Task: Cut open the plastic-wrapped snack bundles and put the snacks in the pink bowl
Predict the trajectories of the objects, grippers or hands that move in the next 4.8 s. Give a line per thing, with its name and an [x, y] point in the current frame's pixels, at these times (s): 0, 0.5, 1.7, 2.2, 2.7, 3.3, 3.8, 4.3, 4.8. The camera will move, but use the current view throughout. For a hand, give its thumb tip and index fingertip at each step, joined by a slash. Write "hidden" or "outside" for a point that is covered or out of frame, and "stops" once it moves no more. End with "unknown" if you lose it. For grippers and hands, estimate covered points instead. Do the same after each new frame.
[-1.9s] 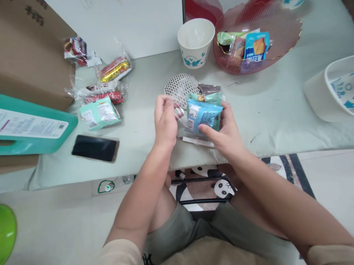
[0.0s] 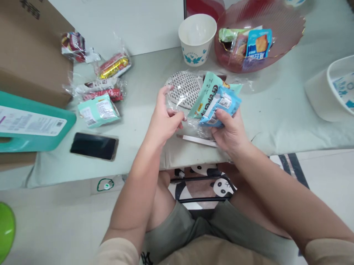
bunch of blue, green and brown snack packets: [217, 102] [218, 99] [230, 89] [297, 0] [264, 17] stops
clear plastic wrap: [189, 110] [189, 108] [171, 109] [181, 111] [185, 114] [193, 130] [207, 111] [201, 114] [200, 114]
left hand: [185, 114]/[173, 90] [188, 111]/[171, 88] [143, 105]/[136, 95] [156, 101]/[153, 88] [162, 100]/[160, 86] [184, 121]/[193, 103] [187, 109]/[182, 107] [163, 91]/[164, 102] [153, 84]/[157, 100]
right hand: [216, 106]/[221, 98] [218, 103]/[222, 92] [246, 75]/[226, 85] outside [280, 38]/[281, 33] [216, 110]/[219, 102] [245, 89]/[240, 98] [248, 88]/[241, 100] [250, 89]/[244, 99]

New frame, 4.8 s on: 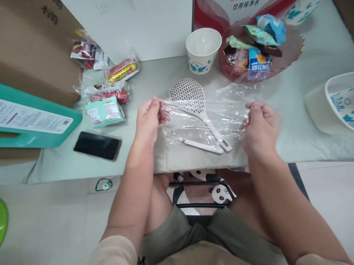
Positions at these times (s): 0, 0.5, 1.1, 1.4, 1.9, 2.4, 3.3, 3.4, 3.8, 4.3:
clear plastic wrap: [204, 120] [208, 126] [205, 120] [202, 109] [197, 112] [194, 112] [187, 136] [187, 136] [183, 139] [185, 151]
left hand: [160, 90]/[163, 105] [180, 114]/[178, 114] [164, 107]/[164, 111] [163, 102]/[165, 107] [170, 100]/[168, 109] [166, 102]/[166, 109] [149, 112]/[151, 116] [149, 115]/[152, 121] [137, 115]/[137, 111] [197, 121]/[191, 109]
right hand: [252, 100]/[246, 109] [244, 102]/[240, 112] [250, 101]/[250, 102] [216, 131]/[229, 114] [204, 133]/[201, 133] [214, 130]/[208, 131] [209, 143]/[208, 137] [215, 130]/[221, 116] [226, 128]/[221, 133] [215, 143]/[210, 149]

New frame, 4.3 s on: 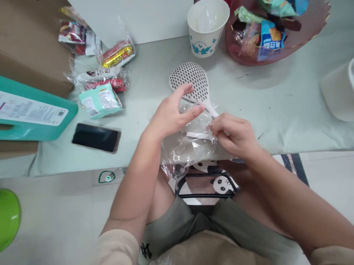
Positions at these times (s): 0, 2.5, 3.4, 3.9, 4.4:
clear plastic wrap: [187, 141] [190, 122] [192, 138] [193, 141] [187, 134]
left hand: [201, 107]/[194, 94] [151, 90]/[148, 106] [198, 91]/[186, 103] [190, 80]/[183, 97] [145, 67]/[150, 86]
right hand: [219, 132]/[214, 138] [237, 113]/[231, 111] [227, 124]/[219, 126] [217, 121]/[216, 119] [220, 119]/[219, 125]

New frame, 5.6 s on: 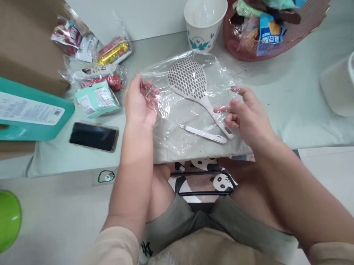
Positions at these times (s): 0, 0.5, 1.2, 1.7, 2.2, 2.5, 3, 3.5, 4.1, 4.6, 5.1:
clear plastic wrap: [191, 101] [189, 96] [178, 102] [177, 98] [178, 98] [181, 99] [185, 112] [184, 111] [183, 111] [195, 106] [193, 105]
left hand: [133, 71]/[140, 83] [129, 75]/[138, 86] [123, 78]/[129, 87] [125, 75]/[130, 83] [122, 78]/[128, 87] [125, 79]/[128, 87] [146, 87]/[143, 91] [138, 83]/[137, 88] [139, 83]/[137, 88] [144, 79]/[142, 89] [145, 76]/[145, 87]
right hand: [223, 103]/[226, 91] [238, 108]/[242, 87] [223, 125]/[219, 127] [238, 111]/[231, 104] [227, 111]/[225, 103] [232, 112]/[227, 107] [220, 111]/[227, 94] [220, 111]/[222, 96] [221, 109]/[221, 99] [238, 99]/[245, 90] [229, 103]/[242, 85]

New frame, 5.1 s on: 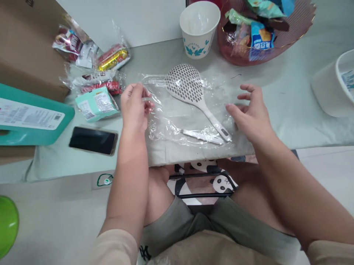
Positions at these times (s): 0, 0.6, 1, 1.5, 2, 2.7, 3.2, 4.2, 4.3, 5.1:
clear plastic wrap: [190, 109] [202, 118] [205, 126] [209, 135] [215, 190] [218, 208] [219, 221] [199, 219] [197, 220] [204, 209]
left hand: [144, 82]/[144, 92] [169, 113]/[159, 93] [170, 116]/[152, 92] [171, 124]/[166, 119] [171, 197]/[171, 178] [171, 211]/[173, 214] [175, 234]/[167, 236] [159, 216]/[155, 196] [155, 219]/[151, 197] [157, 202]/[155, 180]
right hand: [224, 106]/[237, 89] [238, 115]/[245, 100] [249, 126]/[252, 99] [247, 149]/[247, 131] unknown

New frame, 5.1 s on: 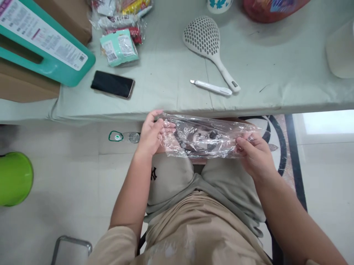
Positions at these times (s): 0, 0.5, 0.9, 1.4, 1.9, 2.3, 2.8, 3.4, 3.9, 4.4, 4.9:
clear plastic wrap: [205, 138] [213, 142] [211, 142] [212, 140] [210, 146] [201, 145] [220, 128] [252, 154] [227, 156] [226, 161] [223, 156]
left hand: [167, 120]/[164, 117] [185, 136]/[182, 135] [184, 132]/[179, 135] [188, 137]/[180, 128] [177, 132]/[180, 139] [190, 130]/[187, 116] [208, 137]/[223, 117] [218, 159]/[222, 152] [223, 177]/[225, 179] [229, 184]/[227, 186] [218, 145]/[231, 147]
right hand: [233, 137]/[243, 142] [237, 137]/[241, 140] [246, 138]/[237, 148] [237, 145]/[241, 148] [254, 150]/[242, 154] [222, 174]/[216, 161] [221, 170]/[212, 178] [250, 156]/[229, 138] [241, 138]/[226, 128] [231, 143]/[223, 136] [223, 171]/[211, 172]

